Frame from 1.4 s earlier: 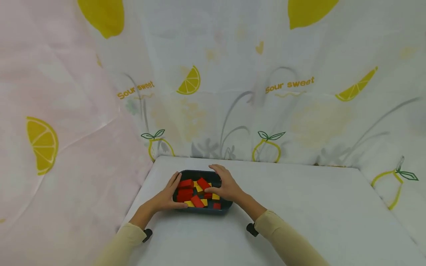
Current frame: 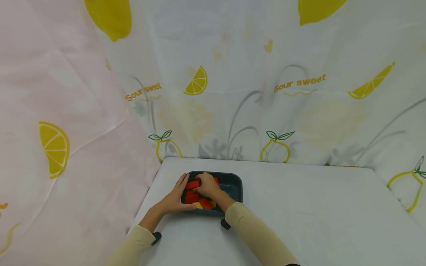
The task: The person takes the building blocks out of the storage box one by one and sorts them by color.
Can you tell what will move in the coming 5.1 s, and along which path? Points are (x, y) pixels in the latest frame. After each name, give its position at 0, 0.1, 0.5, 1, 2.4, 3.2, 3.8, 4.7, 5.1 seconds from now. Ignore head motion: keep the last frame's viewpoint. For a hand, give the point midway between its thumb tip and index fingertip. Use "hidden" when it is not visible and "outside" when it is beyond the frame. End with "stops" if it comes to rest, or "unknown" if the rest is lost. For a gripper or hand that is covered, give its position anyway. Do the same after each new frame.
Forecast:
red rectangular block: (193, 185) (193, 185) (193, 183) (201, 174) (255, 179) (253, 180) (253, 180) (250, 181) (250, 181)
right hand: (190, 184) (190, 185) (189, 185) (198, 176) (253, 181) (252, 182) (251, 182) stops

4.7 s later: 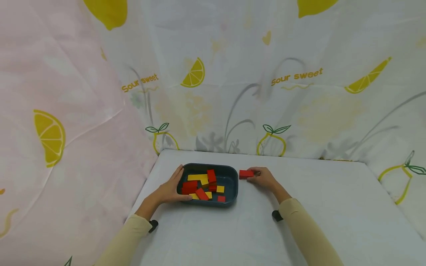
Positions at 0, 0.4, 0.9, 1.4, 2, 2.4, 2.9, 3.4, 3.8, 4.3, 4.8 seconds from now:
red rectangular block: (212, 176) (212, 176) (212, 176) (212, 176) (212, 176) (212, 176) (210, 175) (210, 175) (209, 176) (205, 176) (235, 162)
right hand: (244, 176) (244, 176) (249, 167) (236, 161) (214, 168) (206, 174) (203, 175) (204, 177) (204, 178) (200, 177) (230, 163)

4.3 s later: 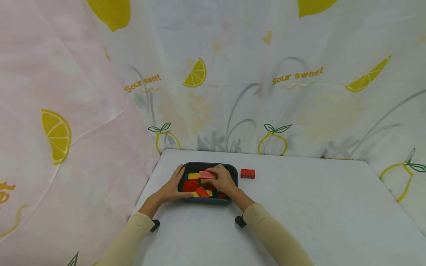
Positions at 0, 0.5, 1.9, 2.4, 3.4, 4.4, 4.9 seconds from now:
red rectangular block: (207, 175) (236, 161) (267, 175) (265, 175) (261, 175) stops
right hand: (202, 175) (231, 162) (262, 176) (261, 176) (257, 177) stops

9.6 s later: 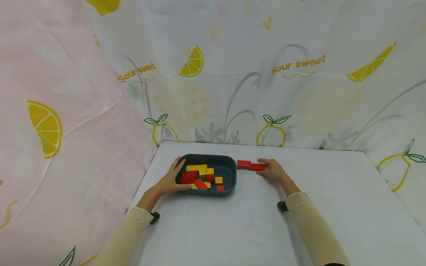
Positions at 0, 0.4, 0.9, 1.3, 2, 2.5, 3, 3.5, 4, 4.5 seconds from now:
right hand: (254, 167) (254, 168) (254, 168) (254, 167) (247, 152) (220, 165) (205, 173) (198, 182) (198, 185) (196, 186)

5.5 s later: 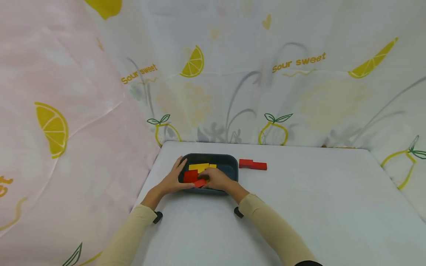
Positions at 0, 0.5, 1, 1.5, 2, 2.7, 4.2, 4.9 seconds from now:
red rectangular block: (200, 183) (201, 183) (200, 179) (212, 169) (236, 161) (267, 161) (276, 167) (274, 167)
right hand: (195, 184) (195, 185) (197, 181) (209, 172) (234, 164) (264, 163) (274, 168) (272, 168)

